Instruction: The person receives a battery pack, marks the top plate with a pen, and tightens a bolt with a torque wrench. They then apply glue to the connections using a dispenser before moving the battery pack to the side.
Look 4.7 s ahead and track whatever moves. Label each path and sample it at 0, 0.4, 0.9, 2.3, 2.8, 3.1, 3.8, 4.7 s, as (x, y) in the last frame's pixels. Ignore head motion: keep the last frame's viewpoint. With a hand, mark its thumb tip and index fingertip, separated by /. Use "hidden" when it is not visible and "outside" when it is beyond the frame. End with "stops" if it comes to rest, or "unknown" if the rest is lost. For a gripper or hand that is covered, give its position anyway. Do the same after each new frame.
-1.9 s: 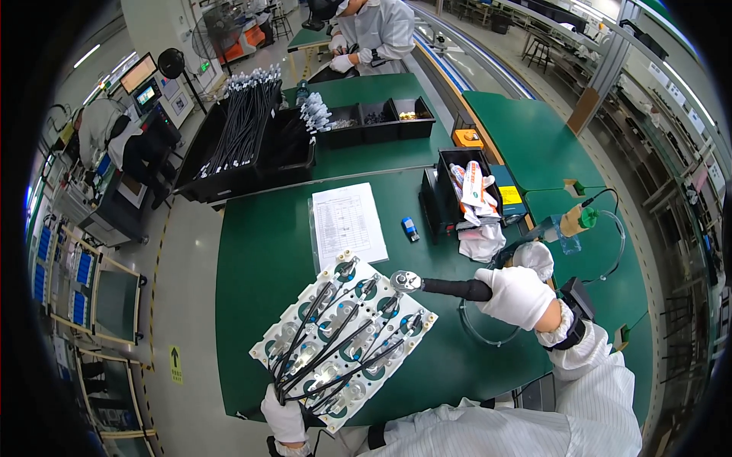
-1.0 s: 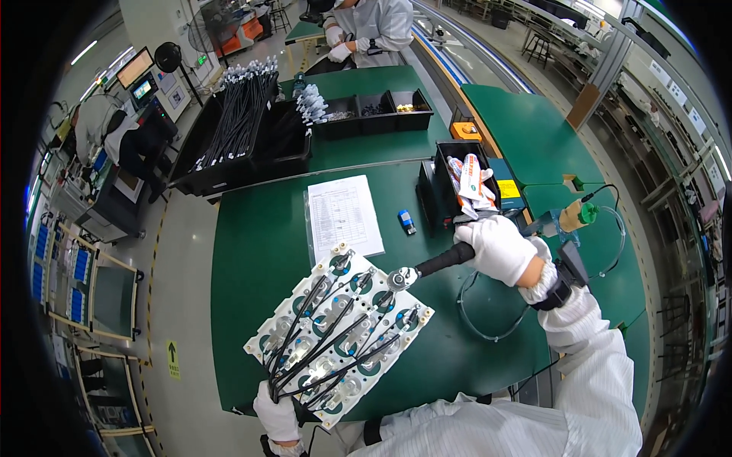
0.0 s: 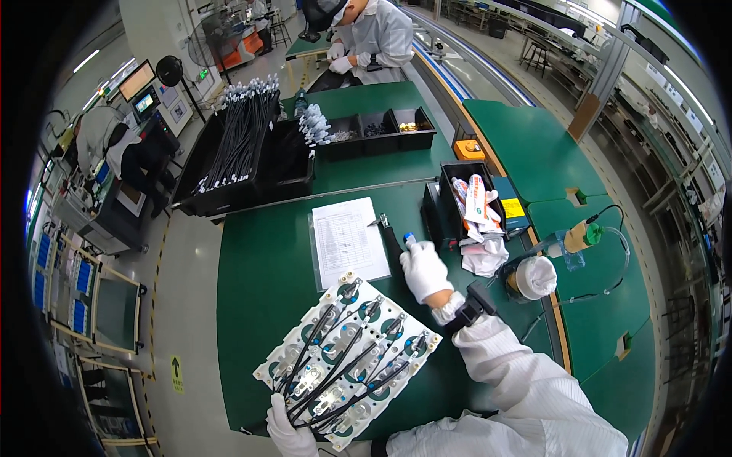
black marker pen: hidden hidden (419, 226) (401, 280) (391, 276) (420, 282) (429, 304) (454, 329)
left hand: (291, 420)/(272, 393) (292, 420)/(280, 397) (292, 430)/(280, 408) (342, 385)/(303, 371) (338, 383)/(301, 369) (334, 381)/(300, 370) (327, 383)/(296, 371) (320, 383)/(288, 373)
right hand: (403, 257)/(409, 242) (424, 237)/(426, 226) (411, 245)/(424, 244) (355, 277)/(355, 289) (349, 281)/(361, 291) (370, 290)/(386, 303) (380, 312)/(395, 326) (409, 334)/(425, 350)

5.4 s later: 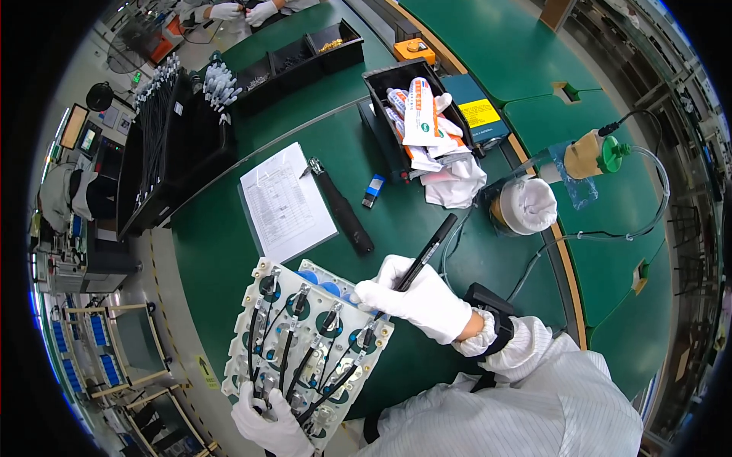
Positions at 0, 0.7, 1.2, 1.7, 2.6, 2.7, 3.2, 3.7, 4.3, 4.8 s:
black marker pen: (416, 265) (412, 265) (380, 247) (377, 249) (341, 231) (340, 230) (311, 212) (312, 213) (288, 353) (328, 417)
white battery pack with black cables: (304, 354) (302, 352) (306, 352) (306, 352) (306, 352) (306, 352) (307, 352) (309, 350) (281, 372) (281, 372)
left hand: (270, 391)/(247, 386) (265, 392)/(244, 387) (268, 393)/(244, 389) (267, 394)/(246, 389) (272, 391)/(250, 388) (271, 391)/(250, 388) (273, 397)/(251, 393) (275, 395)/(253, 392) (315, 384)/(263, 356) (332, 390)/(271, 370)
right hand: (362, 290)/(384, 297) (356, 294)/(379, 302) (323, 269)/(343, 278) (320, 274)/(344, 288) (290, 258)/(312, 267) (291, 256)/(311, 266) (263, 237)/(282, 251) (266, 240)/(285, 252) (244, 399)/(276, 402) (292, 442)/(285, 416)

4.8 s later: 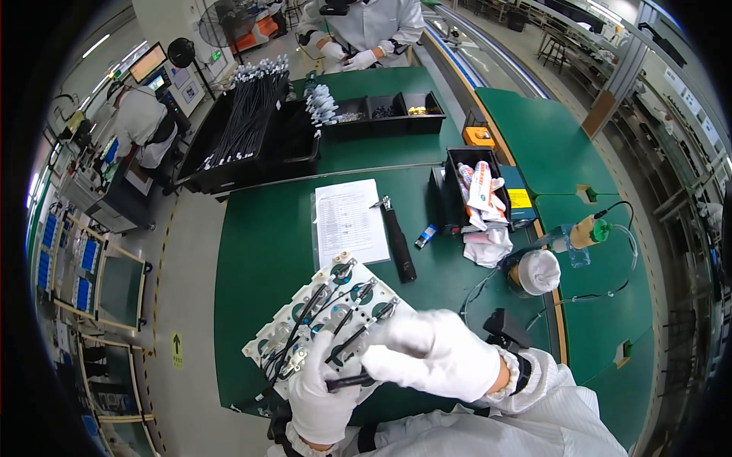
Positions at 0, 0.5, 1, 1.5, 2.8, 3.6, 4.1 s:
black marker pen: (372, 378) (375, 383) (431, 228) hidden hidden hidden hidden
left hand: (363, 371)/(323, 335) (360, 359)/(348, 344) (307, 421)/(250, 381) (221, 328)/(209, 302) (293, 402)/(284, 396) (299, 396)/(292, 393) (307, 419)/(297, 414)
right hand: (360, 374)/(354, 354) (383, 383)/(380, 379) (439, 240)/(436, 231) (394, 358)/(379, 342) (318, 387)/(295, 377) (320, 381)/(313, 381) (346, 395)/(333, 387)

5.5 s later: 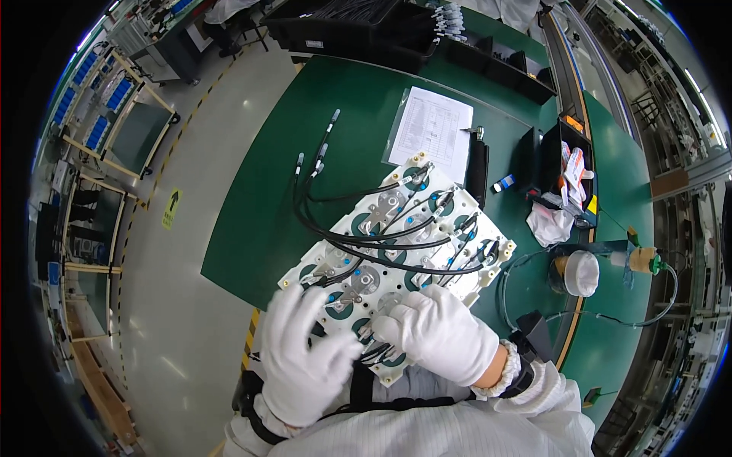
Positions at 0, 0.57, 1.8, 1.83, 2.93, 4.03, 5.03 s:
glue dispenser with green cap: (642, 260) (642, 260) (642, 260) (642, 260) (574, 397) (386, 358) (386, 367)
left hand: (347, 345)/(341, 336) (348, 345)/(340, 346) (387, 360)/(386, 353) (389, 360)/(387, 353) (317, 307)/(299, 287) (333, 310)/(322, 301) (331, 306)/(318, 298)
right hand: (401, 331)/(399, 327) (395, 338)/(389, 331) (397, 373)/(396, 351) (398, 374)/(398, 349) (512, 403)/(557, 401) (345, 349)/(346, 346) (366, 365)/(343, 353)

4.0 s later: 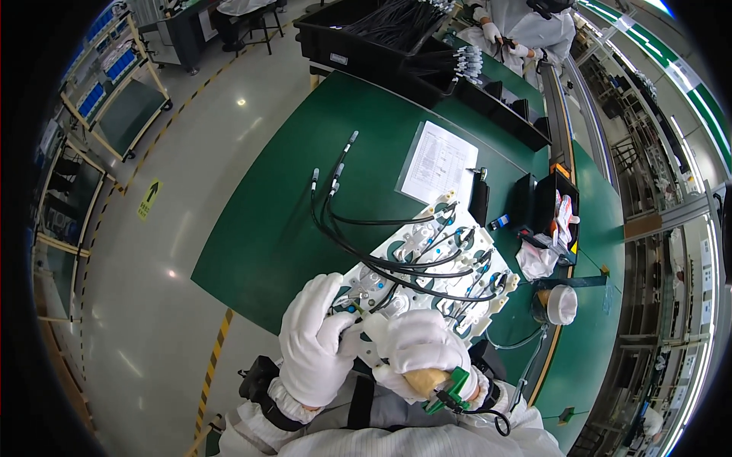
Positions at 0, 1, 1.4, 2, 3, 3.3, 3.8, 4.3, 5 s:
glue dispenser with green cap: (423, 375) (421, 383) (445, 398) (442, 399) (465, 413) (456, 415) (445, 420) (499, 412) (492, 388)
left hand: (353, 330)/(346, 321) (354, 326)/(343, 318) (351, 318)/(339, 311) (346, 317)/(336, 312) (384, 379)/(395, 375) (383, 381)/(395, 374) (378, 381)/(395, 372) (388, 375)/(387, 369) (371, 371)/(367, 368)
right hand: (377, 369)/(395, 364) (396, 383)/(394, 371) (397, 397)/(430, 389) (393, 392)/(423, 385) (414, 420)/(454, 402) (408, 420)/(447, 405) (404, 420)/(439, 414) (452, 423)/(503, 399) (471, 396)/(488, 369)

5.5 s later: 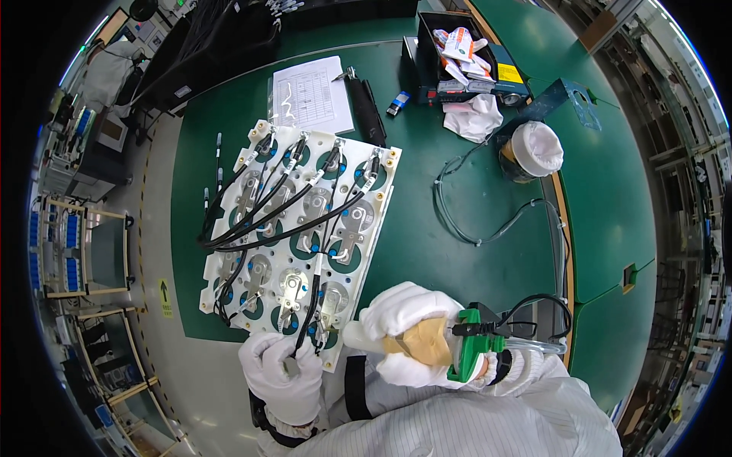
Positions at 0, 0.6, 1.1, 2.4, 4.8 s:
white battery pack with black cables: (300, 240) (277, 257) (283, 248) (274, 245) (274, 245)
glue dispenser with green cap: (423, 342) (250, 176) (227, 209) (238, 224) (263, 235)
left hand: (305, 342)/(291, 345) (340, 349)/(318, 351) (355, 363)/(331, 352) (350, 361)/(327, 359) (340, 353)/(320, 361)
right hand: (373, 372)/(381, 327) (204, 206)/(225, 175) (198, 240)/(210, 221) (225, 267)/(205, 255) (235, 289)/(232, 269)

